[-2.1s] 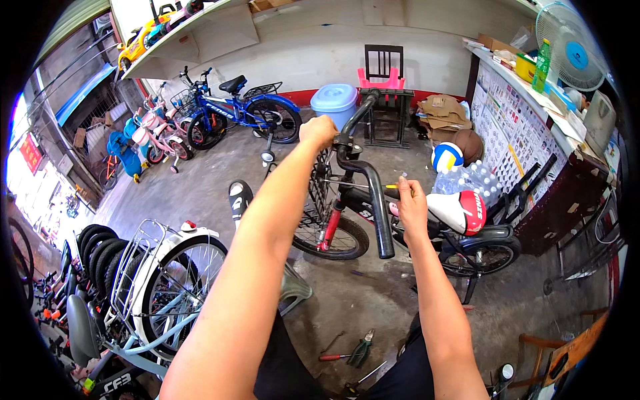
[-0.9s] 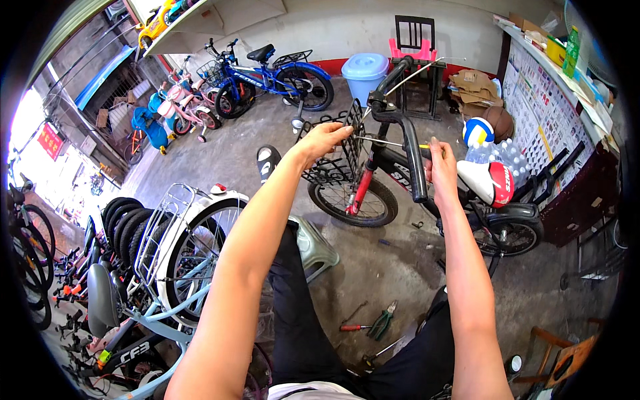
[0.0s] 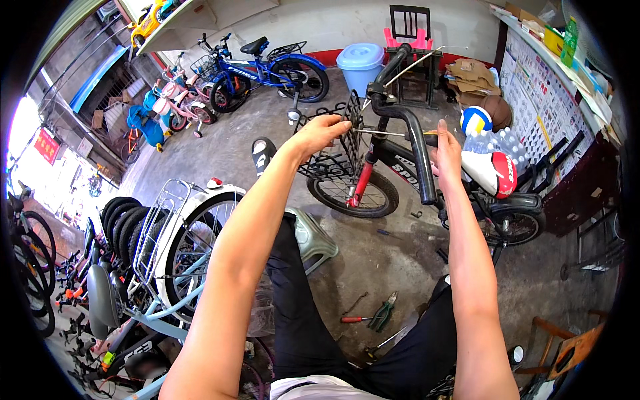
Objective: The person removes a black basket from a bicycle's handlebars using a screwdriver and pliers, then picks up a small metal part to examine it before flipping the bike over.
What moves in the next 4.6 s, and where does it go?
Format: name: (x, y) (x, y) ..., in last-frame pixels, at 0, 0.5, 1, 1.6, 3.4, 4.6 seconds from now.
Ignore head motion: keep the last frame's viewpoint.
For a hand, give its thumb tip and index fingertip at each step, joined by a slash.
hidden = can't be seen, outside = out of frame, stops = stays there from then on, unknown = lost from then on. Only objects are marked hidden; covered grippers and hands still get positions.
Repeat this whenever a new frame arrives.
yellow and black screwdriver: (420, 135) (422, 133) (425, 135) (432, 136) stops
right hand: (441, 122)/(430, 135) (438, 122)/(433, 124) (444, 121)/(439, 123) (451, 126)/(442, 129) stops

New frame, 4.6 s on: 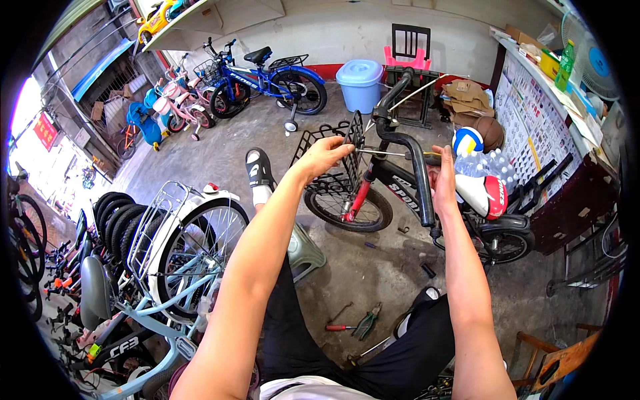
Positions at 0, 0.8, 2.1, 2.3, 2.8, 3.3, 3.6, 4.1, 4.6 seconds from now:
yellow and black screwdriver: (422, 157) (419, 156) (416, 157) (415, 153) (417, 152) (417, 153) (419, 152) (445, 152) (445, 147)
left hand: (353, 147)/(351, 148) (351, 142)/(351, 145) (351, 146)/(352, 154) (350, 146)/(351, 153) (352, 147)/(352, 156) (346, 148)/(349, 155) (338, 142)/(338, 143) (343, 126)/(346, 130) (354, 139)/(355, 144)
right hand: (441, 151)/(433, 148) (443, 151)/(434, 147) (436, 147)/(431, 150) (433, 148)/(429, 150) (438, 146)/(433, 145) (438, 151)/(430, 148) (453, 151)/(444, 147) (471, 155)/(459, 153) (472, 149)/(464, 153)

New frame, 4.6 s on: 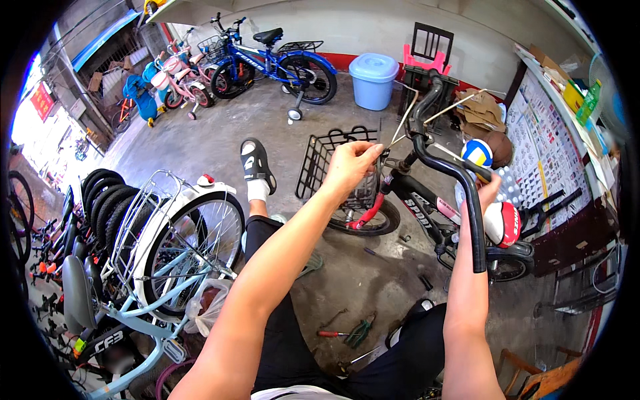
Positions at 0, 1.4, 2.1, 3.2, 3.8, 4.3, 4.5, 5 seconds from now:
yellow and black screwdriver: (468, 165) (438, 157) (434, 156) (434, 160) (425, 154) stops
black wire basket: (338, 168) (344, 173) (340, 182) (344, 150) (354, 159) stops
left hand: (381, 146)/(379, 150) (379, 158)/(367, 146) (346, 167)/(346, 149) (357, 125)/(363, 118) stops
right hand: (495, 172)/(486, 175) (466, 155)/(458, 156) (466, 152)/(459, 150) (455, 164)/(454, 162) (444, 158)/(444, 155) stops

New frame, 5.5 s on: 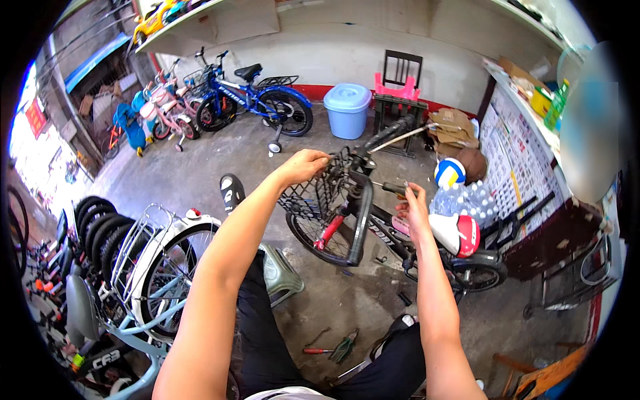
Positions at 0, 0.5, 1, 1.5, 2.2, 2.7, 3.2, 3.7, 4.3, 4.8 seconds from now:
yellow and black screwdriver: (388, 187) (397, 189) (400, 188) (400, 184) (400, 188) (392, 183) (413, 180) (463, 246) (470, 281) (441, 232)
black wire basket: (314, 190) (310, 186) (309, 191) (307, 190) (308, 192) (302, 194) (298, 190) stops
small dark metal wrench: (318, 337) (318, 337) (318, 337) (318, 337) (318, 337) (318, 337) (318, 337) (318, 337) (319, 332) (309, 274)
left hand: (326, 161)/(329, 161) (334, 167)/(335, 167) (337, 171)/(335, 175) (335, 172)/(333, 174) (338, 175)/(336, 178) (333, 175)/(329, 179) (291, 189)/(297, 181) (316, 328)/(315, 326) (319, 335)/(311, 330) (304, 281)/(301, 277)
right hand: (408, 189)/(408, 185) (408, 187)/(407, 183) (416, 181)/(408, 185) (413, 181)/(410, 178) (416, 180)/(411, 184) (405, 179)/(408, 174) (424, 173)/(422, 174) (485, 244)/(476, 244) (489, 282)/(482, 274) (468, 238)/(461, 237)

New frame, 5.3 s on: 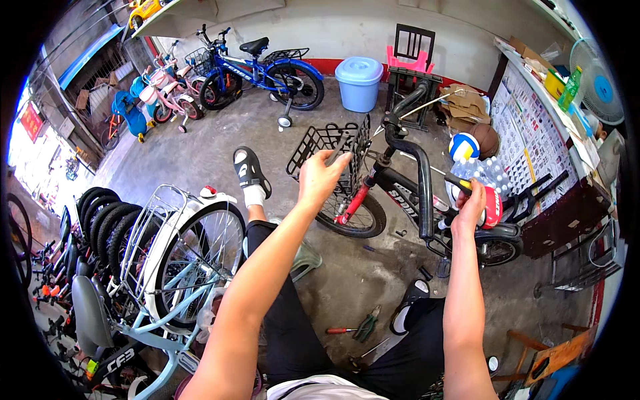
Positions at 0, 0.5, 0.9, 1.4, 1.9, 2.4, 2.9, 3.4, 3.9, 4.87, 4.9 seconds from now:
yellow and black screwdriver: (452, 179) (450, 169) (445, 167) (429, 151) (413, 151) (410, 150) (412, 151) (435, 158) (432, 157) (436, 157) (440, 159)
black wire basket: (326, 157) (326, 157) (326, 157) (325, 162) (328, 163) (324, 162) (330, 167) (335, 163) (335, 166) (340, 169) (344, 170)
small dark metal wrench: (337, 152) (344, 142) (351, 138) hidden hidden hidden hidden (358, 154) (351, 139) hidden hidden
left hand: (346, 156)/(331, 153) (336, 147)/(334, 144) (346, 136)/(342, 144) (343, 128)/(334, 143) (324, 132)/(326, 143) (329, 131)/(325, 139) (335, 140)/(329, 155) (354, 155)/(355, 162) (355, 136)/(350, 142) (362, 107)/(353, 122) (360, 107)/(350, 121)
right hand: (475, 179)/(470, 181) (473, 170)/(467, 172) (466, 167)/(461, 168) (450, 146)/(444, 151) (431, 146)/(426, 151) (427, 144)/(421, 149) (433, 141)/(424, 147) (449, 150)/(442, 156) (444, 147)/(444, 152) (447, 150)/(444, 152) (450, 151)/(446, 152)

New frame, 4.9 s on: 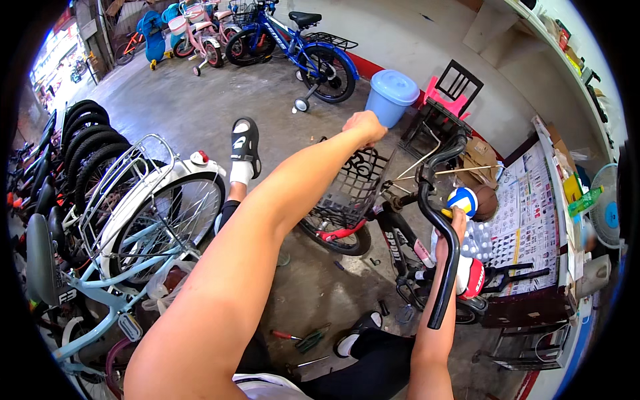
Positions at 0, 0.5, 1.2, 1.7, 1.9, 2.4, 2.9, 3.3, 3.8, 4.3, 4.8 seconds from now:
yellow and black screwdriver: (444, 212) (439, 209) (440, 212) hidden hidden hidden (440, 208) (427, 203) (425, 203) (430, 203) (430, 209)
black and red child's bicycle: (397, 238) (386, 235) (380, 237) (381, 237) (381, 237) (389, 237) (401, 243) stops
black wire basket: (347, 186) (328, 175) (333, 174) (336, 172) (335, 172) (338, 179) (341, 179) (347, 181) (341, 179) stops
left hand: (389, 129)/(373, 139) (360, 175)/(356, 165) (364, 196)/(361, 182) (366, 203)/(363, 183) (361, 205)/(361, 188) (401, 120)/(385, 137) (389, 123)/(376, 145) (380, 121)/(372, 146) (378, 134)/(368, 153) (362, 139)/(362, 157) (362, 140)/(362, 158)

